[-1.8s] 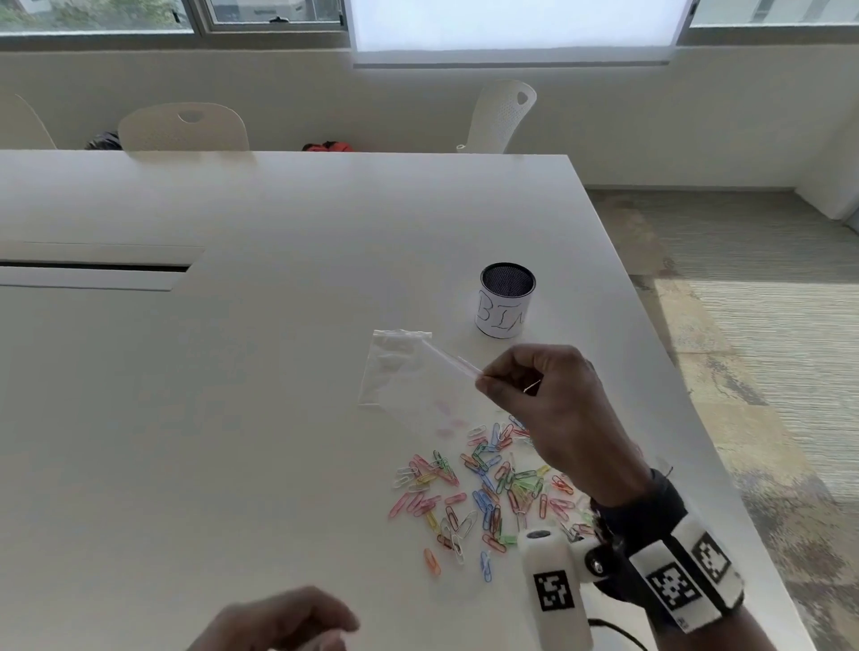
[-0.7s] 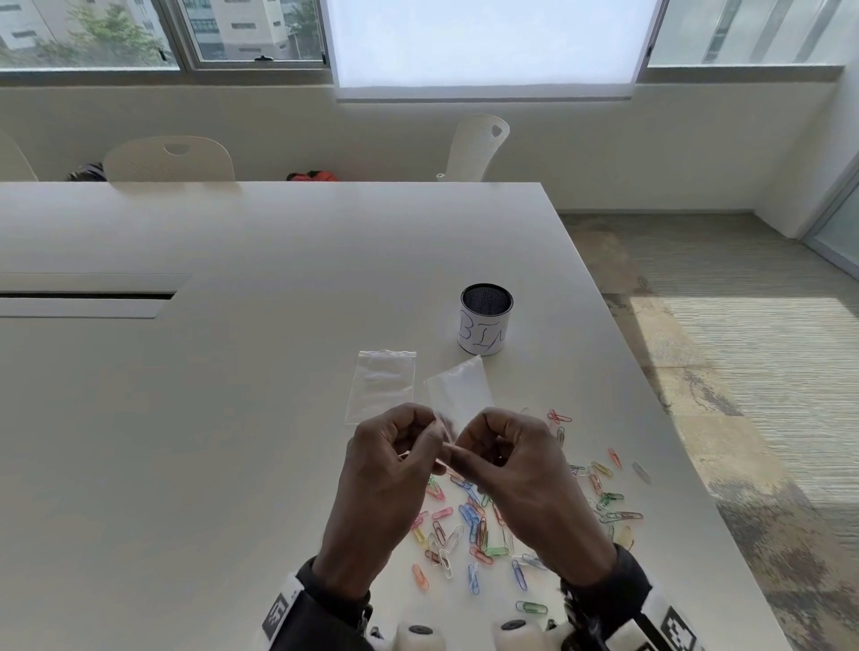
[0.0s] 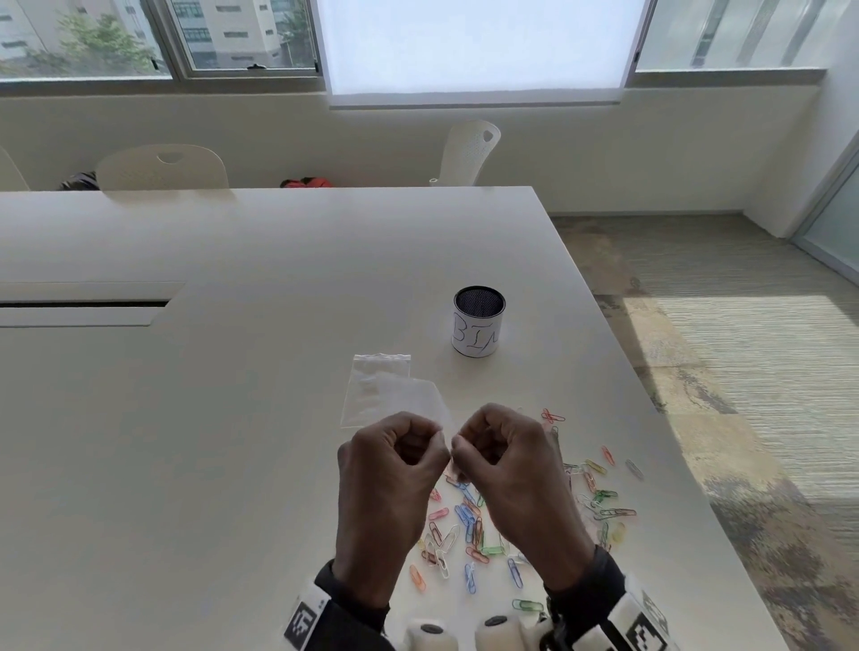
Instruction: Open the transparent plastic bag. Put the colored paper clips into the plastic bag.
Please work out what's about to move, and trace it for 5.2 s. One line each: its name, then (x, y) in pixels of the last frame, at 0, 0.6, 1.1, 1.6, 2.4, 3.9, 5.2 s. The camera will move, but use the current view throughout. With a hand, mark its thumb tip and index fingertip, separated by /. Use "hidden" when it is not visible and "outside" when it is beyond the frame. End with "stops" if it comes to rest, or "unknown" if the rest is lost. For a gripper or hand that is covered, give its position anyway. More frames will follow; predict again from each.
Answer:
transparent zip plastic bag: (419, 405) (445, 426) (445, 435) (447, 421) (431, 473) (350, 488) (371, 464)
bunch of colored paper clips: hidden hidden hidden hidden hidden (411, 491) (404, 438)
left hand: (443, 435)/(446, 437) (446, 438)/(451, 426) (425, 430)/(424, 428) (427, 443)/(428, 435) (436, 526)/(433, 421) (370, 530)/(349, 459) (392, 499)/(367, 432)
right hand: (456, 440)/(462, 452) (453, 432)/(459, 431) (462, 434)/(474, 428) (469, 440)/(478, 427) (451, 448)/(468, 456) (416, 500)/(408, 488) (403, 438)/(403, 432)

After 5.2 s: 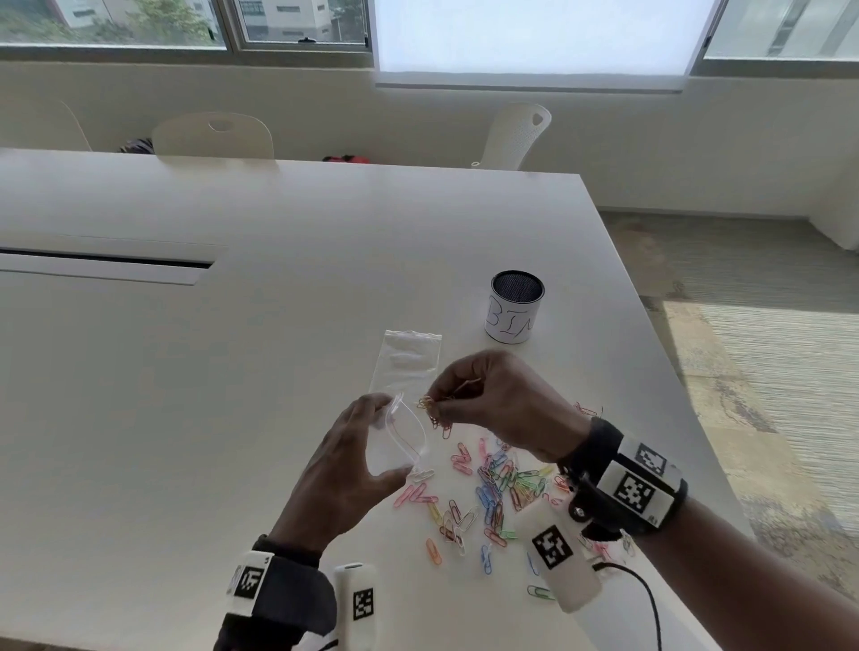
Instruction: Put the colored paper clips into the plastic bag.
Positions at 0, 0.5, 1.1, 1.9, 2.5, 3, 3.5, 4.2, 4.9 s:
transparent zip plastic bag: (397, 436) (394, 435) (370, 433) (390, 433) (399, 431) (400, 435) (400, 433) (387, 428) (395, 430)
bunch of colored paper clips: (434, 413) (400, 403) hidden hidden hidden hidden hidden hidden hidden
bunch of colored paper clips: hidden hidden hidden hidden (448, 500) (478, 463) (410, 405) hidden hidden
left hand: (416, 472)/(396, 404) (413, 467)/(395, 405) (388, 464)/(370, 406) (408, 463)/(390, 408) (415, 460)/(398, 402) (416, 462)/(399, 403) (417, 459)/(399, 398) (405, 455)/(387, 400) (409, 458)/(394, 402)
right hand: (433, 413)/(433, 407) (415, 398)/(406, 392) (398, 497)/(392, 475) (441, 509)/(428, 492) (453, 510)/(433, 493) (480, 461)/(475, 462) (414, 407)/(412, 400) (429, 544)/(416, 482) (482, 497)/(474, 424)

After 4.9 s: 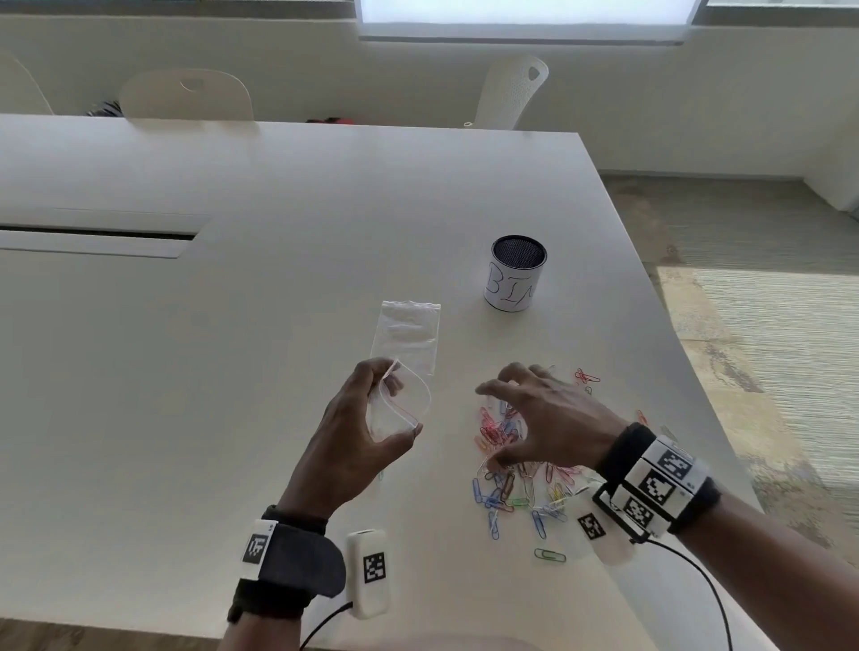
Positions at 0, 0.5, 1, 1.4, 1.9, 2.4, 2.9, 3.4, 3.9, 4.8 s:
transparent zip plastic bag: (399, 403) (408, 404) (422, 406) (421, 401) (412, 408) (426, 399) (445, 392) stops
bunch of colored paper clips: hidden (481, 439) (496, 419) (478, 358) (425, 374) hidden hidden hidden hidden hidden
left hand: (414, 430)/(397, 374) (424, 431)/(407, 374) (437, 434)/(422, 377) (437, 429)/(420, 373) (430, 430)/(418, 372) (436, 429)/(426, 370) (459, 424)/(446, 364) (466, 425)/(454, 358) (462, 427)/(449, 359) (464, 420)/(446, 359)
right hand: (489, 465)/(478, 394) (495, 418)/(484, 434) (506, 418)/(504, 413) (490, 361)/(490, 350) (421, 378)/(420, 376) (524, 343)/(518, 335) (580, 378)/(566, 375) (544, 377)/(529, 371) (519, 395)/(501, 385) (532, 405)/(523, 396)

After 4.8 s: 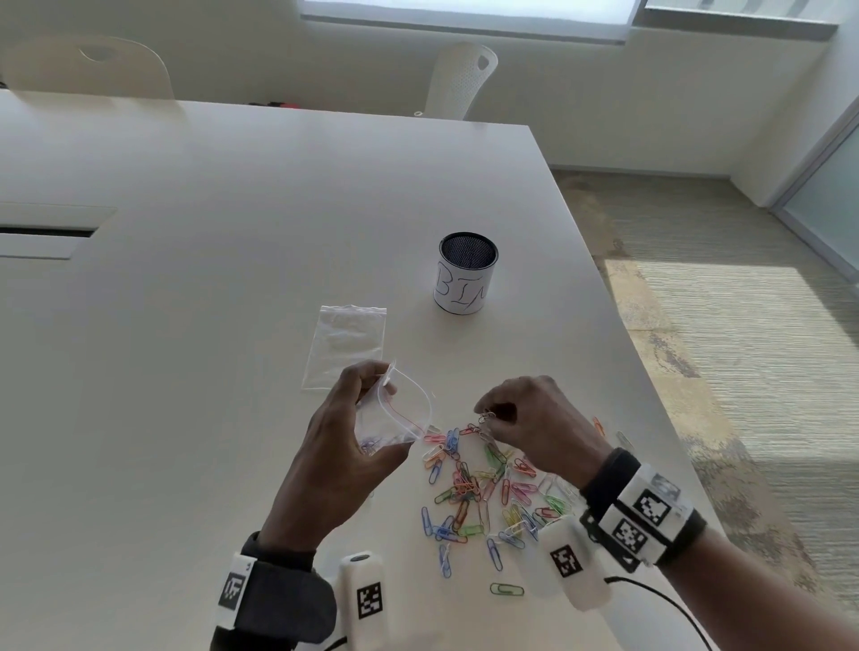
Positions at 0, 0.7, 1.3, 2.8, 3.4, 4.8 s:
transparent zip plastic bag: (392, 411) (390, 416) (390, 413) (391, 411) (391, 412) (413, 407)
bunch of colored paper clips: (483, 421) (410, 386) hidden hidden hidden hidden
bunch of colored paper clips: hidden hidden hidden (451, 463) (464, 412) hidden
left hand: (410, 444)/(388, 376) (414, 444)/(393, 376) (407, 445)/(385, 377) (408, 443)/(387, 379) (411, 442)/(385, 378) (430, 437)/(412, 367)
right hand: (485, 419)/(476, 409) (415, 393)/(407, 383) (448, 406)/(446, 386) (452, 452)/(442, 453) (469, 413)/(462, 394) (614, 401)/(606, 394)

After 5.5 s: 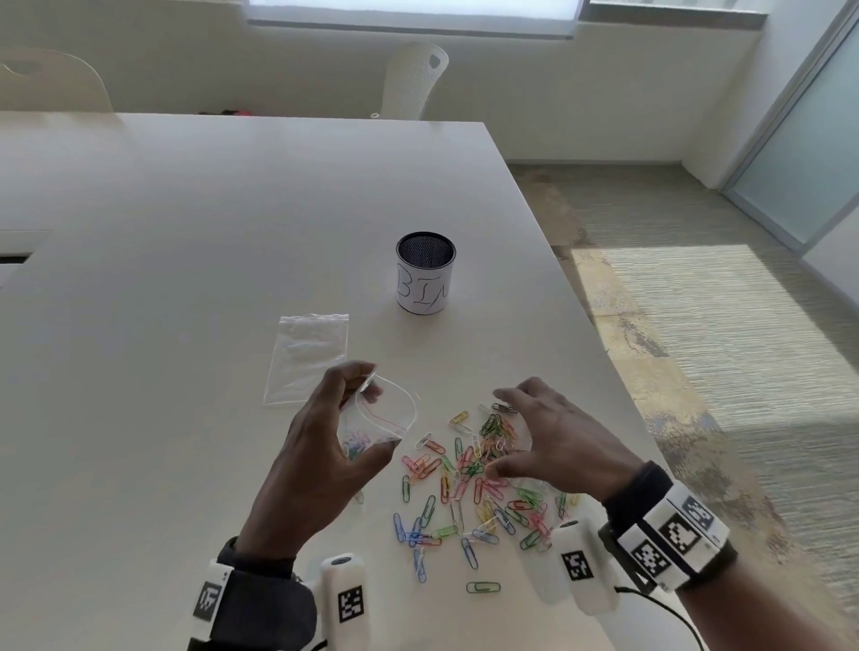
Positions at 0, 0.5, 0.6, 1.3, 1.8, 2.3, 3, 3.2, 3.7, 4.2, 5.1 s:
bunch of colored paper clips: (497, 430) (495, 441) (497, 439) (407, 392) (382, 407) hidden hidden hidden hidden hidden hidden
bunch of colored paper clips: hidden hidden hidden hidden hidden hidden (456, 451) (460, 450) (465, 416) (388, 409) hidden
right hand: (484, 472)/(492, 396) (484, 448)/(484, 438) (489, 445)/(487, 436) (419, 398)/(416, 381) (382, 401)/(374, 395) (464, 481)/(465, 396) (454, 450)/(445, 436) (466, 431)/(458, 447) (469, 417)/(462, 411) (388, 408)/(375, 398) (396, 560)/(374, 478)

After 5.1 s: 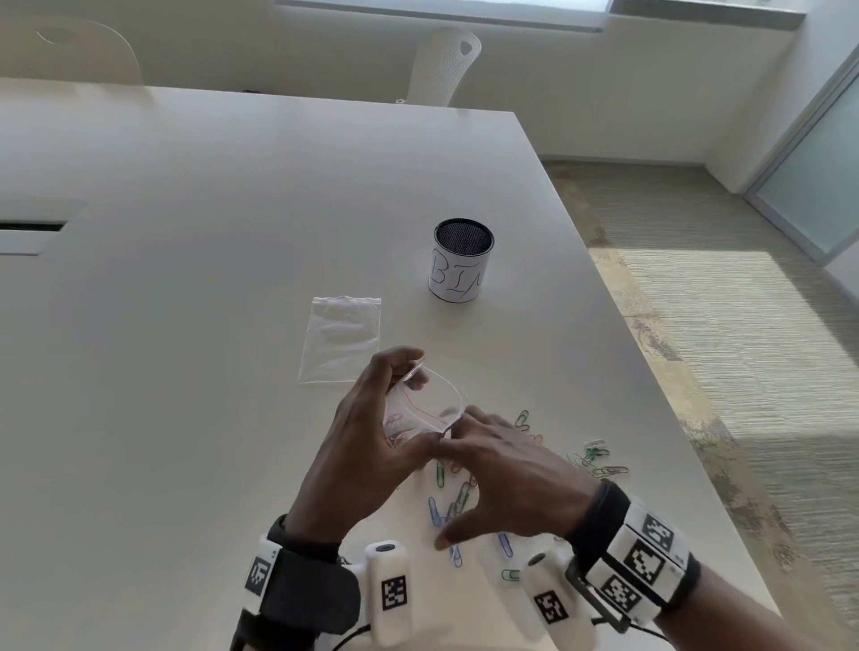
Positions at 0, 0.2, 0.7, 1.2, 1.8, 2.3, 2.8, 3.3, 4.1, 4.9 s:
bunch of colored paper clips: hidden (462, 474) (477, 467) (492, 460) (506, 447) (472, 388) hidden hidden hidden hidden
bunch of colored paper clips: hidden hidden hidden hidden hidden hidden hidden hidden (483, 464) (496, 390)
right hand: (435, 544)/(412, 462) (445, 488)/(442, 479) (438, 501)/(433, 493) (479, 491)/(452, 442) (503, 442)/(500, 439) (469, 382)/(466, 368) (444, 369)/(436, 364) (525, 508)/(520, 414) (481, 470)/(474, 464) (500, 407)/(499, 397)

